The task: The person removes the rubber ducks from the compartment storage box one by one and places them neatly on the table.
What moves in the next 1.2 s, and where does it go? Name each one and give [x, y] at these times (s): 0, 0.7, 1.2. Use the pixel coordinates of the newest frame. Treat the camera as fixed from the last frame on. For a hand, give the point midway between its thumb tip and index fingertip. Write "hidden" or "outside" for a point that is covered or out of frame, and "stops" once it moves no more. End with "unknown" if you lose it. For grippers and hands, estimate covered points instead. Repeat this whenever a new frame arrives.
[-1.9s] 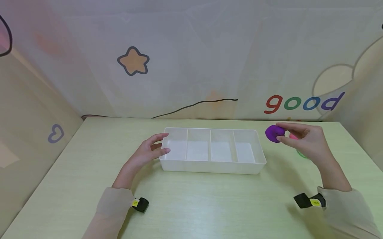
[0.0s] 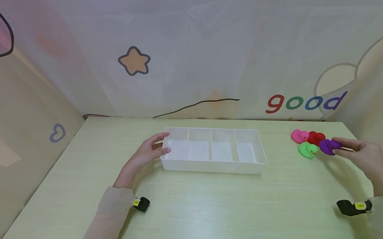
right hand: [323, 140] [319, 143] [318, 145]

